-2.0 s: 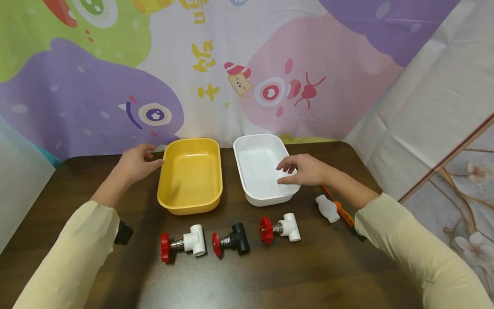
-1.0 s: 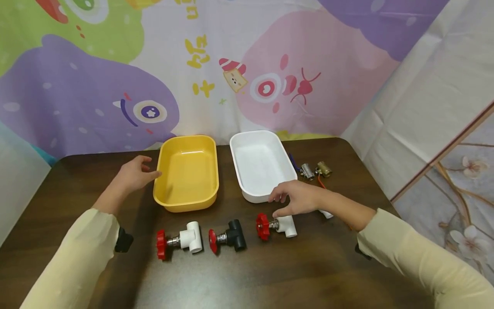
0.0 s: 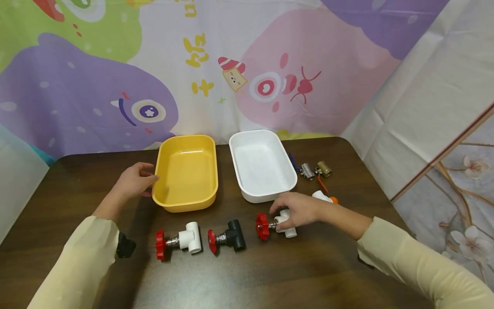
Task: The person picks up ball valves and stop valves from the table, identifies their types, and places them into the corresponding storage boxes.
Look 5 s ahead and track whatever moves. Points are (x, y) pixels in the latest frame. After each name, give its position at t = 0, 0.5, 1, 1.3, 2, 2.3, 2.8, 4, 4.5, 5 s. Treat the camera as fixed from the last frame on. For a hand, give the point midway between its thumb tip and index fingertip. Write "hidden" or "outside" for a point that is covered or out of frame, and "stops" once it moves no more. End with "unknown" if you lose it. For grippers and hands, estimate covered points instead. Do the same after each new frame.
white stop valve with red handwheel: (277, 225) (277, 225) (277, 226) (276, 226) (269, 221) (266, 217) (259, 211) (242, 193) (233, 190) (225, 186)
right hand: (270, 218) (271, 224) (271, 225) (271, 226) (264, 220) (261, 217) (255, 211) (239, 194) (231, 191) (224, 187)

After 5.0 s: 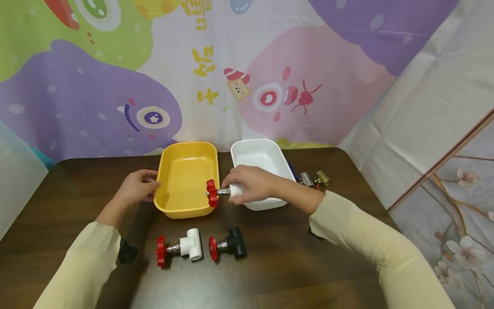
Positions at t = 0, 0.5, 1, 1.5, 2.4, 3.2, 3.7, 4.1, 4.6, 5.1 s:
white stop valve with red handwheel: (228, 191) (221, 189) (216, 187) (210, 187) (204, 187) (199, 188) (196, 189) (194, 190) stops
right hand: (226, 193) (219, 190) (215, 189) (209, 188) (203, 188) (199, 189) (195, 190) stops

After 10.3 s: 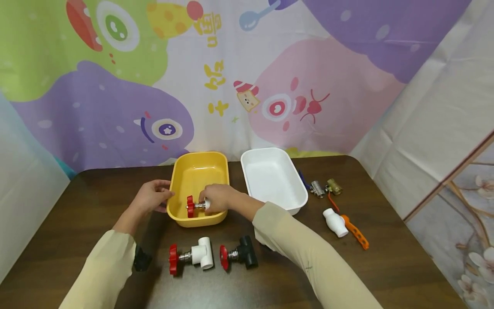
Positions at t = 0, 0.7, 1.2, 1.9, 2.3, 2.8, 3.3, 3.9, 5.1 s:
right hand: (203, 206) (201, 204) (202, 201) (209, 198) (213, 200) (217, 204) (222, 209) (227, 218) (231, 242)

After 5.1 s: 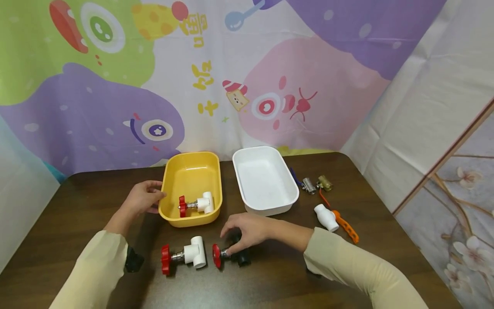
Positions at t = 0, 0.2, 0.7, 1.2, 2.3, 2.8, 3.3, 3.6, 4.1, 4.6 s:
black stop valve with red handwheel: (232, 252) (232, 252) (231, 252) (231, 253) (230, 252) (228, 253) (225, 247) (221, 237) (217, 217) (211, 203)
right hand: (224, 241) (224, 243) (228, 250) (228, 254) (226, 252) (224, 251) (220, 245) (216, 237) (211, 218) (205, 204)

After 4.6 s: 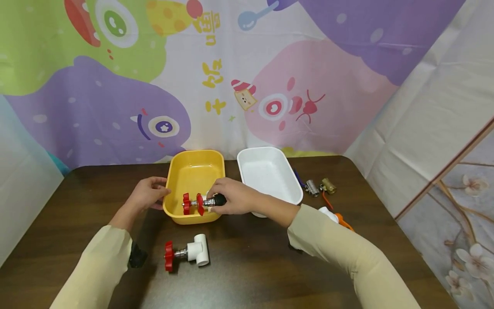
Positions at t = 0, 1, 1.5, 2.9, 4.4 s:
black stop valve with red handwheel: (216, 201) (210, 185) (208, 183) (204, 182) (203, 178)
right hand: (210, 202) (205, 188) (204, 185) (199, 185) (198, 179)

